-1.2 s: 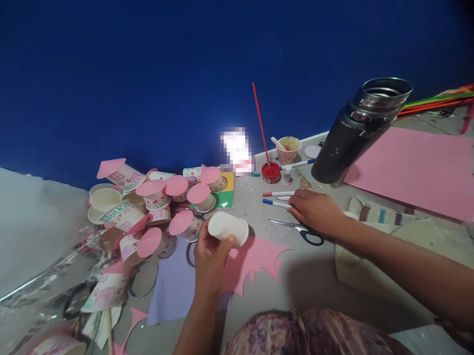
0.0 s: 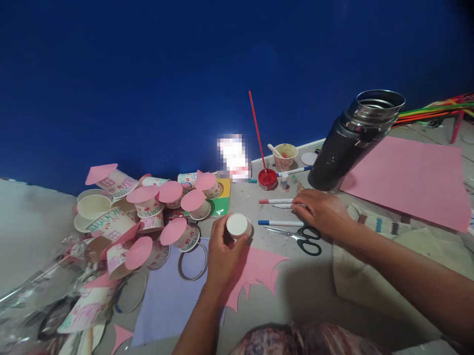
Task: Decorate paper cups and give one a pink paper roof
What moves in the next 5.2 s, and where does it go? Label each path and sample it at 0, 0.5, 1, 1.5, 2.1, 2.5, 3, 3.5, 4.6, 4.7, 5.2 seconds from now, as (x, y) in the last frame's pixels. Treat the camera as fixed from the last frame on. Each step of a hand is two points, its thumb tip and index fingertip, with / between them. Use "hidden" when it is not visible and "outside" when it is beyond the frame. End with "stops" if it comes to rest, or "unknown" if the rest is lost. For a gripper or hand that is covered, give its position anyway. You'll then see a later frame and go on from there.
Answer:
white marker with pink end: (282, 201) (283, 201) (279, 214) (321, 223) (321, 202) (317, 196) (299, 217) (292, 216) (298, 187) (297, 187) (266, 215)
pink marker cap: (264, 201) (264, 202) (256, 214) hidden hidden hidden (218, 218) stops
left hand: (243, 233)/(233, 215) (233, 238)/(227, 224) (254, 225)/(258, 205) (279, 238)/(284, 241) (260, 251)/(266, 252) (226, 242)/(222, 238) (249, 237)/(226, 214) (208, 279)/(214, 281) (219, 223)/(229, 213) (223, 222)/(235, 214) (222, 219)/(244, 216)
right hand: (294, 205)/(293, 208) (297, 199)/(298, 202) (297, 210)/(293, 210) (300, 217)/(290, 225) (305, 191)/(304, 201) (309, 187)/(306, 194) (300, 197)/(311, 210) (299, 202)/(301, 207) (303, 174)/(304, 177) (303, 171)/(304, 174) (276, 194)/(278, 197)

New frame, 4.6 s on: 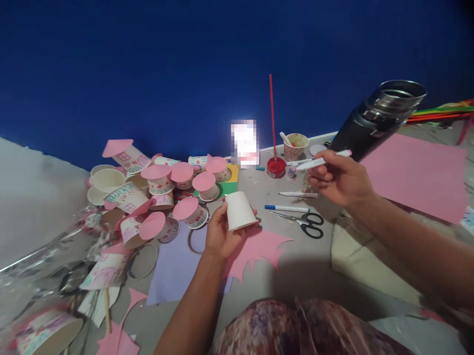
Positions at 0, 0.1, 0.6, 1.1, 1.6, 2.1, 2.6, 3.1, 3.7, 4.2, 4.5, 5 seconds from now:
plain white paper cup: (240, 211) (244, 212) (247, 212) (246, 211) (248, 215) (249, 216) stops
white marker with pink end: (323, 160) (322, 157) (294, 180) (292, 185) (282, 213) (280, 223) (281, 223) (281, 222) (285, 218) (284, 220) (284, 228) (286, 221)
left hand: (230, 202)/(240, 195) (234, 202)/(245, 196) (233, 199)/(254, 198) (233, 196)/(252, 195) (231, 203)/(249, 200) stops
right hand: (319, 159)/(318, 162) (320, 155)/(319, 159) (291, 176)/(290, 180) (286, 174)/(287, 180) (271, 216)/(267, 217) (270, 227)/(265, 227) (270, 226)/(269, 229) (271, 221)/(270, 227) (275, 218)/(273, 222) (275, 219)/(272, 225) (274, 227)/(273, 235) (276, 220)/(272, 224)

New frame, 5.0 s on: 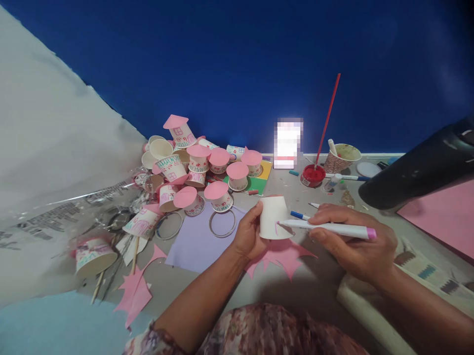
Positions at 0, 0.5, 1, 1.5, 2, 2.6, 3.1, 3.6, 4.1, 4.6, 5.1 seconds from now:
white marker with pink end: (327, 228) (327, 230) (329, 230) (320, 238) (325, 238) (331, 239) (331, 239) (331, 240) (333, 241) (331, 243) (336, 243)
right hand: (313, 224)/(310, 227) (312, 225)/(310, 230) (313, 225)/(310, 229) (305, 233)/(303, 237) (309, 231)/(305, 235) (310, 234)/(310, 236) (312, 233)/(310, 236) (311, 234)/(309, 236) (313, 235)/(311, 237) (312, 236)/(308, 239) (314, 237)/(313, 239)

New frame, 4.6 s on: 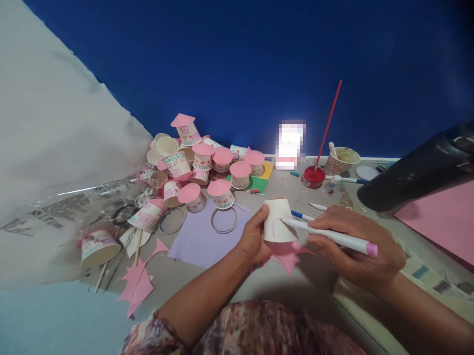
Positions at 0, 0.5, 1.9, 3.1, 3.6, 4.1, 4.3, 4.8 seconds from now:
white marker with pink end: (329, 235) (333, 235) (337, 239) (339, 242) (334, 238) (334, 237) (334, 238) (331, 243)
left hand: (269, 203)/(284, 202) (268, 201)/(284, 202) (266, 201)/(284, 202) (268, 201)/(285, 202) (271, 205)/(281, 202) (272, 206)/(281, 201) (273, 207)/(282, 202) (277, 209)/(284, 204)
right hand: (311, 229)/(307, 231) (312, 229)/(312, 231) (315, 233)/(313, 234) (317, 236)/(316, 240) (316, 231)/(312, 235) (315, 232)/(312, 236) (315, 232)/(312, 236) (313, 236)/(309, 240)

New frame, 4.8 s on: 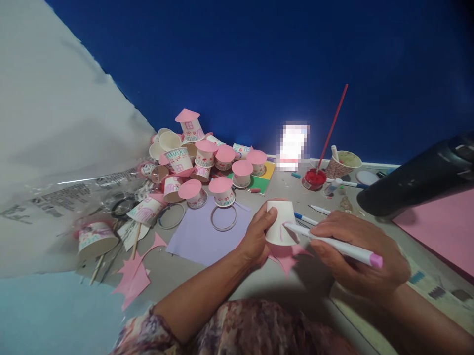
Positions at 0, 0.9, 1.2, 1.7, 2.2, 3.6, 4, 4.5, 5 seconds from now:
white marker with pink end: (333, 243) (337, 241) (337, 241) (344, 240) (344, 239) (325, 247) (343, 225) (341, 228) (343, 230)
left hand: (279, 207)/(285, 204) (279, 208)/(284, 204) (279, 208)/(284, 204) (277, 206)/(284, 203) (276, 205)/(286, 204) (275, 203)/(283, 204) (270, 199)/(287, 204) (272, 202)/(289, 207) (272, 203)/(290, 207)
right hand: (314, 235)/(310, 239) (317, 234)/(313, 238) (318, 232)/(315, 238) (322, 228)/(319, 236) (323, 226)/(320, 236) (308, 240)/(307, 250) (326, 219)/(323, 223) (323, 222)/(320, 227) (325, 221)/(325, 230)

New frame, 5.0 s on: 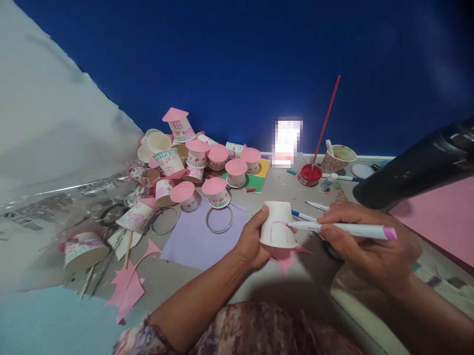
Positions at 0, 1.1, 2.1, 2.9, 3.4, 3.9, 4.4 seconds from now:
white marker with pink end: (341, 229) (350, 227) (331, 239) (335, 241) (339, 233) stops
right hand: (323, 220)/(322, 230) (325, 222)/(325, 226) (310, 233)/(309, 242) (315, 235)/(314, 247) (319, 227)/(318, 240) (315, 232)/(315, 241) (315, 231)/(318, 244)

